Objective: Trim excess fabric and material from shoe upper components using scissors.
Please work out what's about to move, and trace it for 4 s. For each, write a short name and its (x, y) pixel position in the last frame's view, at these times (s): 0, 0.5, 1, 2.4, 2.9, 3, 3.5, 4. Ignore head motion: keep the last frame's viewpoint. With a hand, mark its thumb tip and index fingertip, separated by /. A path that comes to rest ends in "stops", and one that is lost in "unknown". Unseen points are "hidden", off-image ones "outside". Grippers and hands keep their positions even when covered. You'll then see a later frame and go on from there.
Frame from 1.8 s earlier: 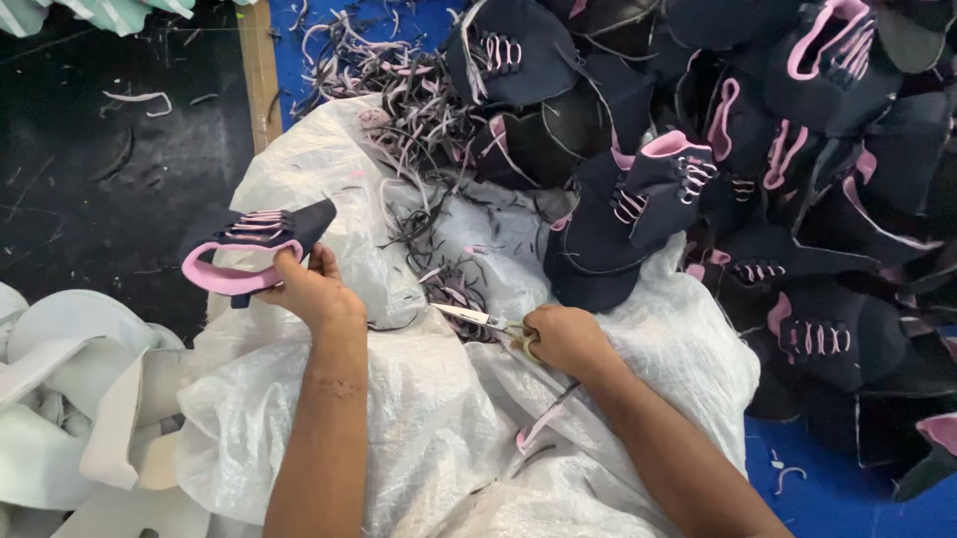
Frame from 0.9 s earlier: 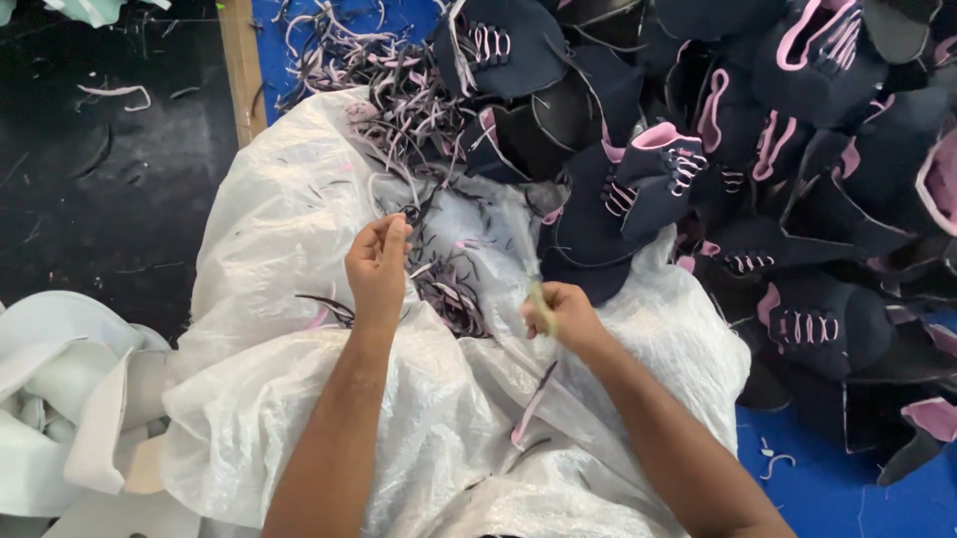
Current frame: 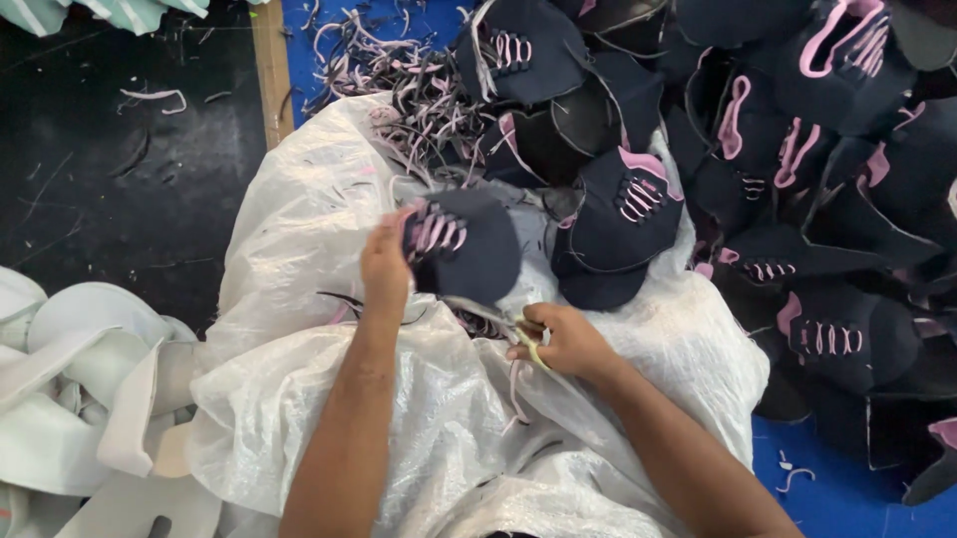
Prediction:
scissors with yellowish handles: (508, 324) (534, 296) (517, 300) (529, 282) (580, 252) (573, 253) (554, 269) (521, 289)
navy shoe upper with pink lining: (461, 247) (480, 216) (451, 222) (466, 214) (457, 216) (432, 203) (288, 223) (457, 212)
left hand: (387, 221)/(406, 209) (475, 246)/(473, 222) (424, 224)/(424, 206) (486, 258)/(476, 224) (399, 224)/(425, 210) (404, 226)/(417, 207) (305, 240)/(295, 238) (380, 217)/(406, 206)
right hand: (509, 360)/(533, 336) (536, 325)/(522, 329) (510, 334)/(526, 329) (516, 321)/(536, 318) (556, 276)/(551, 281) (553, 280)/(550, 285) (536, 294)/(540, 299) (517, 325)/(524, 321)

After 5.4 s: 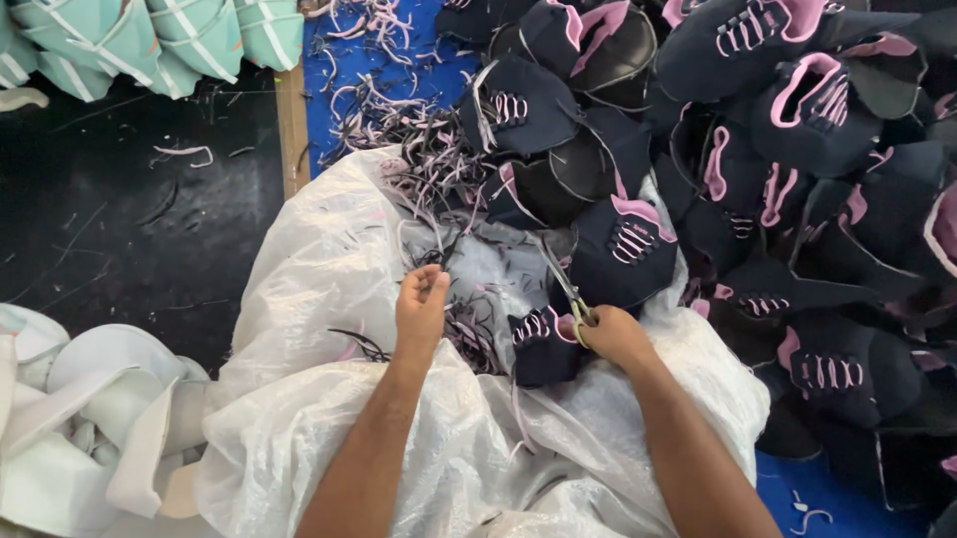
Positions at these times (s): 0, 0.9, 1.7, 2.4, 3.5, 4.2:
scissors with yellowish handles: (568, 290) (707, 264) (569, 294) (596, 269) (531, 311) (527, 323)
navy shoe upper with pink lining: (546, 345) (897, 147) (837, 166) stops
navy shoe upper with pink lining: (622, 253) (622, 253) (542, 399) (406, 314) (419, 324) (424, 355)
left hand: (443, 276)/(438, 267) (448, 278)/(443, 269) (500, 312)/(494, 298) (461, 297)/(472, 260) (464, 300)/(489, 289) (466, 325)/(490, 327)
right hand: (574, 328)/(589, 330) (664, 261)/(669, 272) (556, 341)/(564, 331) (584, 288)/(570, 304) (521, 360)/(550, 331) (526, 358)/(555, 338)

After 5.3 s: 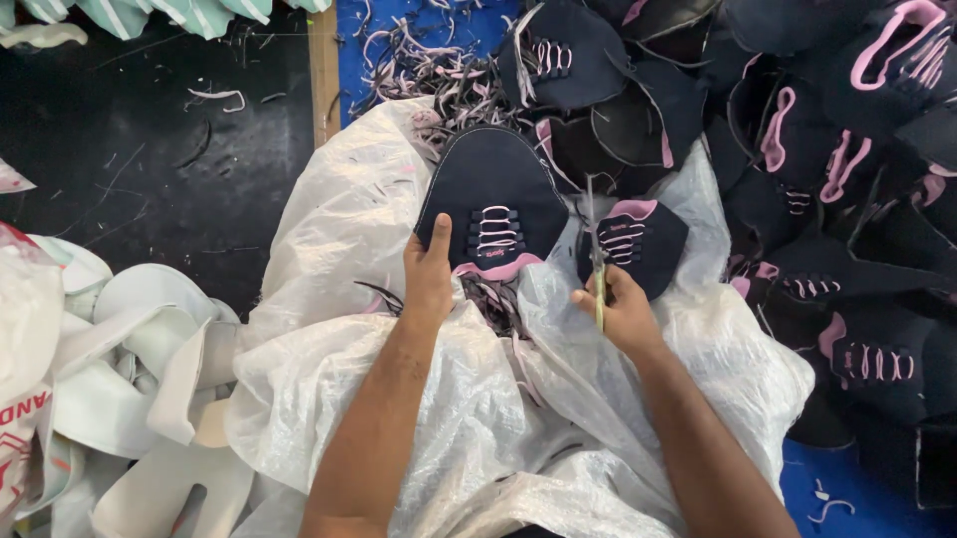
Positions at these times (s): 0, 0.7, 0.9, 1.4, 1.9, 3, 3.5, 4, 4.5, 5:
scissors with yellowish handles: (597, 257) (602, 249) (638, 251) (670, 246) (573, 269) (561, 278) (564, 279) (569, 276) (630, 260) (942, 261)
navy shoe upper with pink lining: (490, 206) (529, 248) (550, 254) (601, 268) (535, 216) (540, 214) (538, 206) (533, 220) (548, 279) (920, 121)
left hand: (444, 217)/(454, 206) (470, 233)/(494, 239) (508, 262)/(533, 270) (525, 274)/(516, 263) (477, 231)/(486, 223) (501, 243)/(501, 218) (499, 245)/(499, 219) (515, 255)/(512, 229) (481, 234)/(490, 260) (514, 256)/(510, 263)
right hand: (572, 296)/(587, 289) (583, 281)/(586, 285) (614, 279)/(593, 264) (610, 284)/(623, 277) (560, 307)/(570, 300) (546, 317)/(572, 312) (548, 318)/(572, 311) (554, 309)/(582, 310) (598, 288)/(593, 286) (891, 221)/(859, 216)

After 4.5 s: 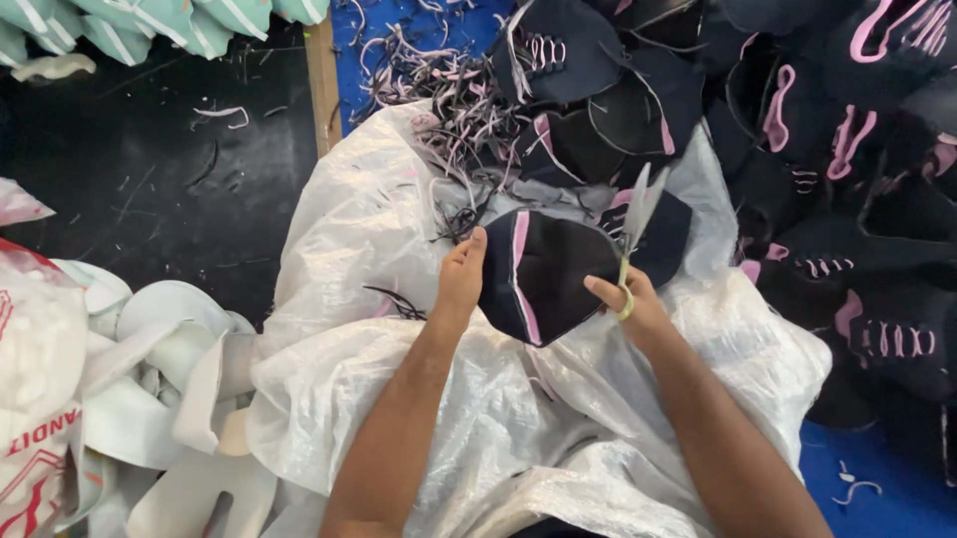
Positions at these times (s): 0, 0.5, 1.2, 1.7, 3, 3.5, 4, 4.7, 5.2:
scissors with yellowish handles: (627, 251) (940, 236) (668, 222) (549, 302) (588, 292) (563, 283) (566, 275) (609, 257) (627, 254)
navy shoe upper with pink lining: (546, 275) (910, 95) hidden hidden hidden hidden hidden hidden hidden
navy shoe upper with pink lining: (650, 236) (650, 236) (620, 235) (516, 261) (468, 209) (515, 220) (529, 226) (508, 204) (516, 223)
left hand: (477, 233)/(487, 259) (509, 254)/(507, 260) (532, 288)/(525, 269) (502, 255)/(505, 261) (476, 245)/(460, 217) (517, 260)/(506, 229) (525, 265)/(530, 246) (427, 228)/(464, 221) (502, 265)/(503, 262)
right hand: (595, 281)/(591, 279) (886, 198)/(854, 195) (642, 257)/(659, 253) (552, 334)/(550, 319) (577, 322)/(587, 309) (557, 323)/(572, 324) (553, 325)/(577, 313) (584, 280)/(587, 288) (599, 277)/(605, 272)

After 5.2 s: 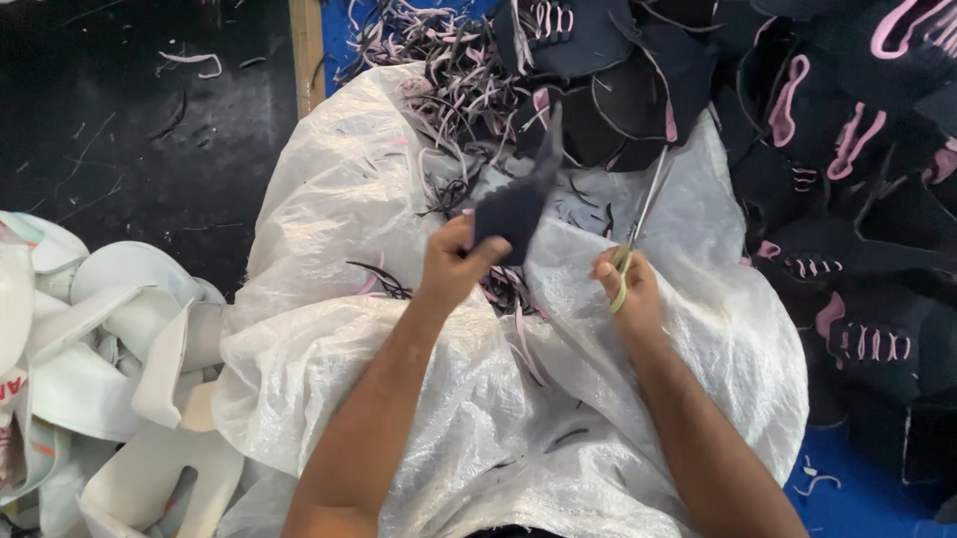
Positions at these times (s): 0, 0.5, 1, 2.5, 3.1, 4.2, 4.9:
scissors with yellowish handles: (630, 242) (665, 240) (630, 240) (863, 245) (606, 234) (548, 285) (545, 278)
navy shoe upper with pink lining: (519, 202) (587, 215) (538, 208) (824, 161) hidden hidden hidden
navy shoe upper with pink lining: hidden (501, 244) (478, 160) (463, 182) (454, 181) (462, 180) (503, 199)
left hand: (499, 246)/(500, 243) (549, 305)/(525, 289) (520, 243)/(508, 244) (490, 224)/(461, 200) (490, 251)/(461, 212) (413, 182)/(422, 178) (461, 202)/(464, 189)
right hand: (600, 264)/(604, 259) (611, 265)/(618, 258) (591, 268)/(598, 266) (797, 237)/(779, 234) (587, 269)/(580, 273) (546, 334)/(563, 298) (539, 323)/(564, 314)

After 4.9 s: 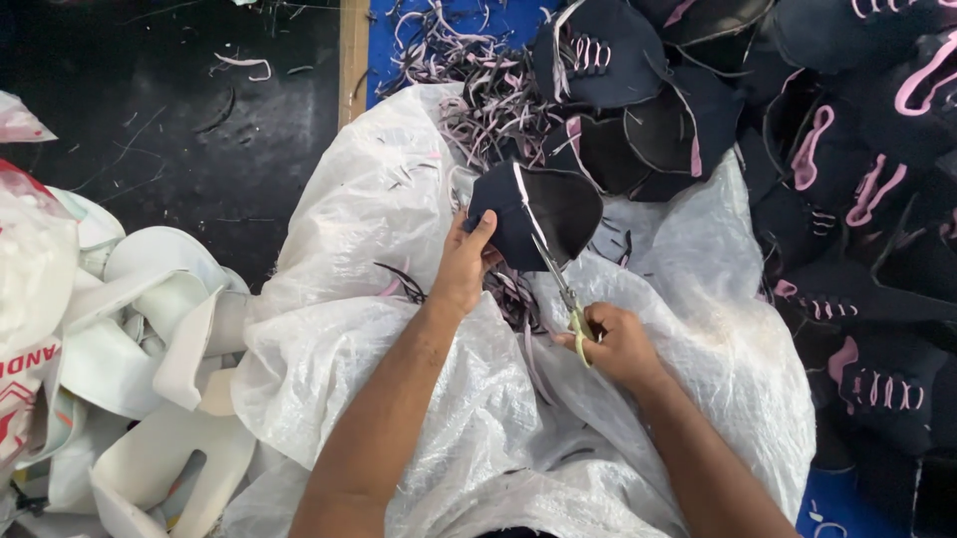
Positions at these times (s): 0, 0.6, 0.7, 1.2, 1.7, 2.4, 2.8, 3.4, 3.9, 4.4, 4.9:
scissors with yellowish handles: (568, 297) (574, 289) (576, 287) (578, 292) (585, 286) (585, 286) (571, 299) (572, 286) (578, 296) (580, 286) (582, 289)
navy shoe upper with pink lining: (534, 217) (547, 217) (558, 233) (561, 226) (562, 223) (561, 215) (560, 217) (556, 225) (561, 234) (536, 207) (556, 218)
left hand: (493, 217)/(495, 205) (519, 234)/(516, 213) (533, 250)/(527, 219) (521, 235)/(527, 231) (538, 253)/(541, 233) (538, 253)/(541, 226) (520, 242)/(525, 211) (525, 239)/(530, 211) (531, 249)/(534, 221) (520, 243)/(520, 211) (537, 253)/(536, 219)
right hand: (559, 341)/(584, 334) (564, 331)/(582, 325) (563, 333)/(581, 321) (562, 333)/(583, 327) (567, 317)/(580, 329) (569, 318)/(584, 328) (558, 341)/(585, 325) (557, 334)/(588, 330) (558, 332)/(584, 332) (565, 328)/(583, 331) (565, 325)/(591, 327)

